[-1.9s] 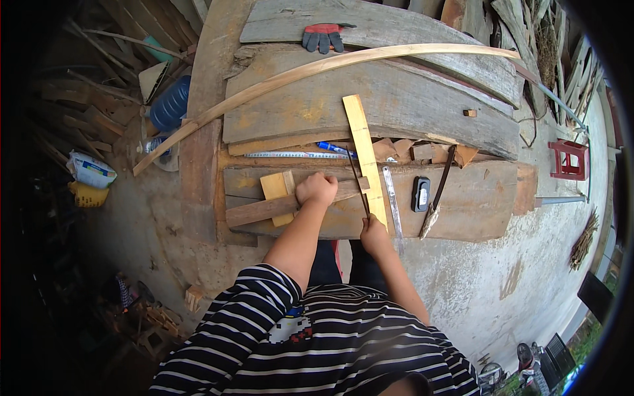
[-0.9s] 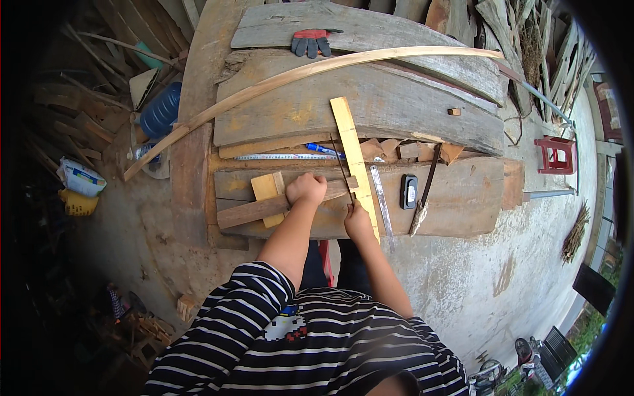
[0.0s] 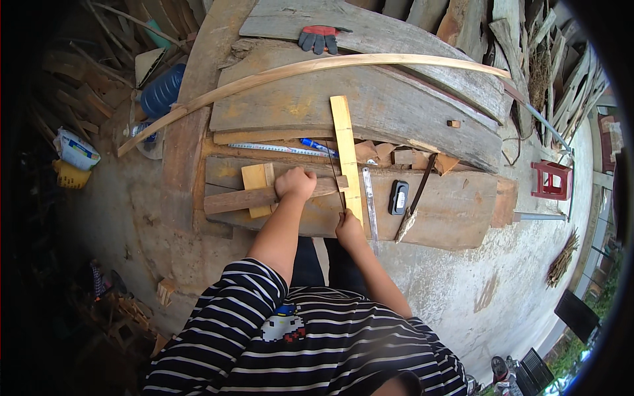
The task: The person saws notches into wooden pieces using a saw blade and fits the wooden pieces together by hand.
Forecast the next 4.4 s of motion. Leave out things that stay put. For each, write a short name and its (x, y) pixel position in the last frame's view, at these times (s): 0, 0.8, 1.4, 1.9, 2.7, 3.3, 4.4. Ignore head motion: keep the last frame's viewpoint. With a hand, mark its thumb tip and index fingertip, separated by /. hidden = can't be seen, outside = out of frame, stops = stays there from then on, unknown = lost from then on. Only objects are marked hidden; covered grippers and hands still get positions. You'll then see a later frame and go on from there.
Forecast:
brown wooden bar with notched end: (275, 195) (276, 194) (276, 195) (276, 195) (275, 193) (274, 190) (198, 264)
thin saw blade with black grip: (337, 181) (343, 200) (343, 200) (345, 203) (344, 199) (411, 241) (421, 189)
left hand: (309, 172)/(302, 178) (310, 172)/(303, 178) (311, 173)/(305, 179) (310, 172)/(303, 178) (311, 171)/(304, 177) (309, 169)/(301, 173) (174, 219)/(185, 234)
right hand: (340, 217)/(342, 221) (343, 233)/(346, 236) (343, 233)/(347, 234) (345, 237)/(352, 236) (343, 243)/(346, 242) (392, 283)/(391, 284) (400, 219)/(411, 216)

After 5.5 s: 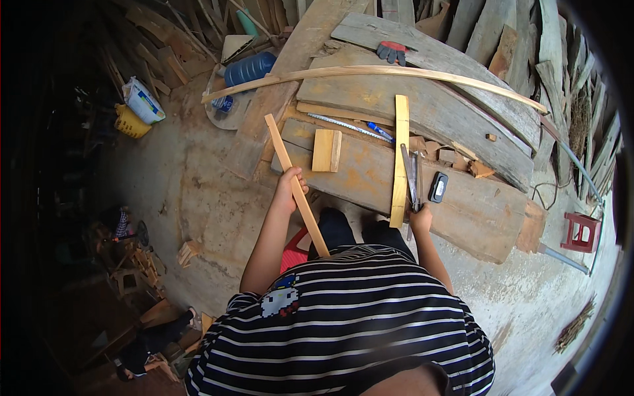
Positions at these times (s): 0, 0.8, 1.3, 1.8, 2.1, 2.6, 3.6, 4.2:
brown wooden bar with notched end: (296, 186) (323, 173) (351, 175) (354, 173) (353, 173) (363, 177) (376, 168) (373, 165)
thin saw blade with black grip: (409, 176) (419, 177) (425, 179) (424, 185) (424, 184) (424, 185) (417, 185) (416, 182)
left hand: (299, 168)/(296, 170) (328, 190)/(316, 185) (352, 195)/(340, 182) (353, 194)/(339, 179) (353, 190)/(339, 174) (360, 193)/(355, 181) (350, 192)/(350, 183) (351, 211)/(350, 203)
right hand: (410, 211)/(421, 207) (415, 212)/(423, 205) (414, 215)/(426, 213) (413, 219)/(423, 216) (413, 220)/(423, 216) (412, 220)/(422, 216) (406, 220)/(417, 216) (404, 211)/(407, 215)

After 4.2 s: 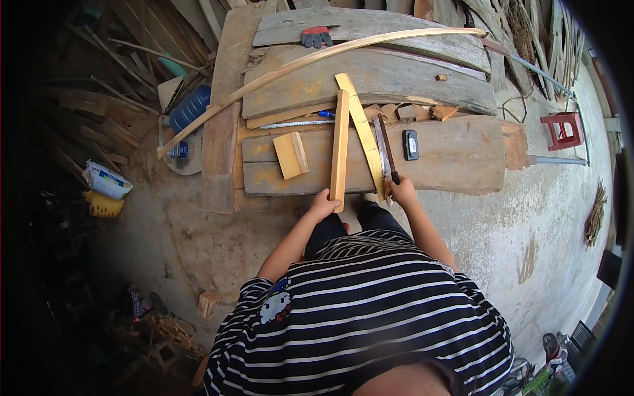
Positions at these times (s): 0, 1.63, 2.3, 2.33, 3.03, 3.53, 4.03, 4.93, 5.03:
brown wooden bar with notched end: (340, 150) (290, 163) (294, 165) (294, 164) (295, 164) (294, 165) (294, 163) stops
thin saw blade with black grip: (387, 148) (349, 148) (343, 161) (346, 168) (341, 162) (348, 185) (340, 161) (337, 160) (340, 179)
left hand: (338, 202)/(333, 195) (328, 143)/(324, 149) (330, 147)/(324, 157) (330, 147)/(324, 157) (331, 149)/(325, 159) (330, 148)/(323, 158) stops
right hand: (387, 180)/(392, 184) (357, 178)/(361, 179) (352, 188)/(357, 191) (353, 191)/(357, 193) (351, 200)/(354, 200) (353, 205)/(357, 207) (351, 202)/(354, 204) (348, 196)/(350, 198) (349, 205)/(351, 206)

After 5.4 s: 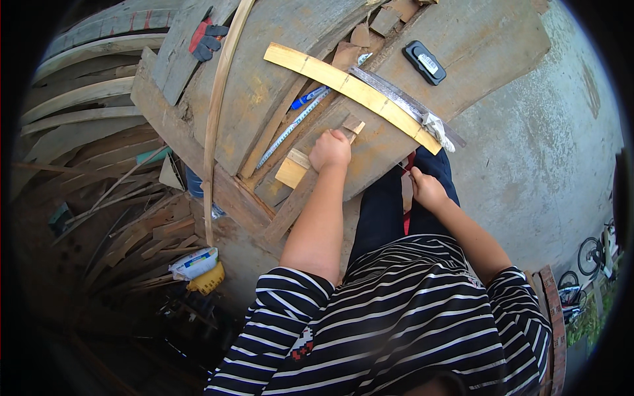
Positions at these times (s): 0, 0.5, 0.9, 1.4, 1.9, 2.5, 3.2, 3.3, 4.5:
thin saw blade with black grip: (380, 152) (382, 151) (381, 149) (356, 129) (348, 126) (365, 142) (364, 144) (355, 137) (377, 150)
left hand: (333, 131)/(333, 142) (334, 131)/(335, 143) (335, 130)/(337, 143) (336, 131)/(338, 142) (335, 131)/(336, 142) (331, 131)/(330, 140) (335, 151)/(324, 143) stops
right hand: (408, 176)/(410, 174) (401, 171)/(405, 169) (399, 168)/(402, 166) (396, 165)/(399, 163) (391, 163)/(395, 161) (394, 168)/(398, 167) (399, 178)/(403, 177) (386, 164)/(389, 164) (404, 179)/(404, 175)

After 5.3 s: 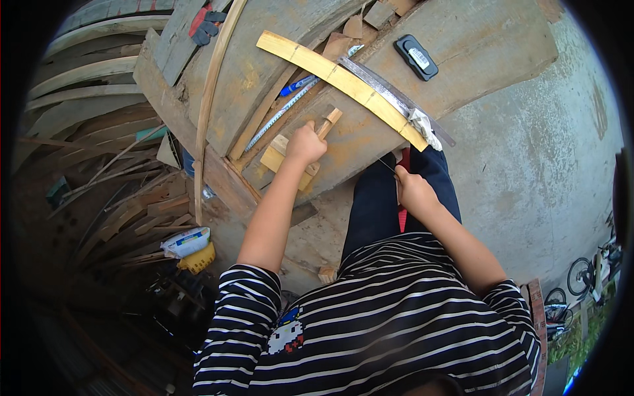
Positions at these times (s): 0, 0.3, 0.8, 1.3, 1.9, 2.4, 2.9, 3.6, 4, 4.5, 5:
brown wooden bar with notched end: (295, 160) (293, 161) (296, 163) (293, 155) (289, 154) (291, 152) (292, 150) (295, 151) (300, 153) (306, 161) (285, 200)
thin saw blade with black grip: (365, 147) (347, 134) (363, 147) (361, 142) (335, 118) (332, 116) (365, 130) (346, 116) (317, 101) (403, 93) (265, 154)
left hand: (320, 142)/(311, 131) (320, 142)/(312, 131) (322, 142)/(314, 131) (321, 140)/(318, 131) (319, 136)/(318, 130) (319, 132)/(317, 124) (320, 129)/(317, 122) (320, 129)/(316, 120) (322, 126)/(316, 118) (330, 115)/(322, 105) (469, 181)/(458, 166)
right hand: (392, 173)/(393, 171) (381, 165)/(380, 162) (389, 174)/(392, 173) (387, 171)/(390, 169) (373, 151)/(374, 151) (375, 148)/(377, 147) (402, 158)/(404, 156) (379, 140)/(382, 139) (362, 125)/(367, 125) (440, 130)/(444, 130) (315, 157)/(322, 147)

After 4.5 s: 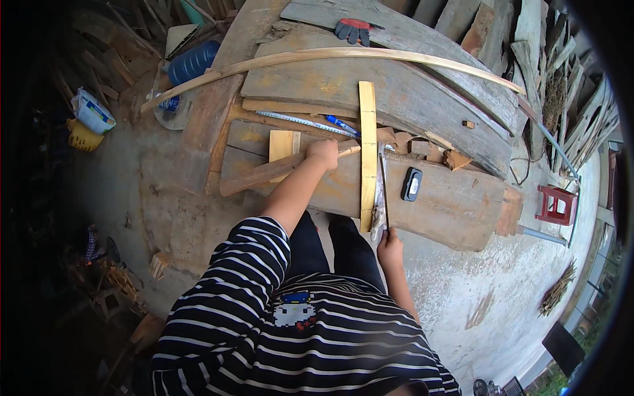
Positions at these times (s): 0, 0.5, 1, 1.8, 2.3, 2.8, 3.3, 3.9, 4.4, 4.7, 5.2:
brown wooden bar with notched end: (289, 166) (264, 174) (264, 174) (264, 174) (264, 174) (264, 174) (264, 174) (288, 172) stops
thin saw blade with black grip: (384, 193) (287, 133) (212, 263) (218, 274) (223, 284) (275, 235) (341, 173) (351, 173) (350, 168) (352, 199) (368, 209)
left hand: (330, 159)/(330, 149) (417, 255)/(408, 247) (434, 276)/(428, 256) (421, 289)/(447, 281) (418, 281)/(443, 276) (284, 245)/(294, 239) (305, 216)/(299, 196) (327, 178)/(324, 162) stops
right hand: (385, 230)/(385, 232) (314, 172)/(321, 171) (246, 247)/(249, 237) (253, 245)/(254, 236) (256, 244)/(258, 236) (305, 226)/(306, 221) (346, 215)/(346, 217) (353, 208)/(355, 212) (354, 206)/(356, 209) (351, 228)/(353, 232) (366, 241)/(369, 240)

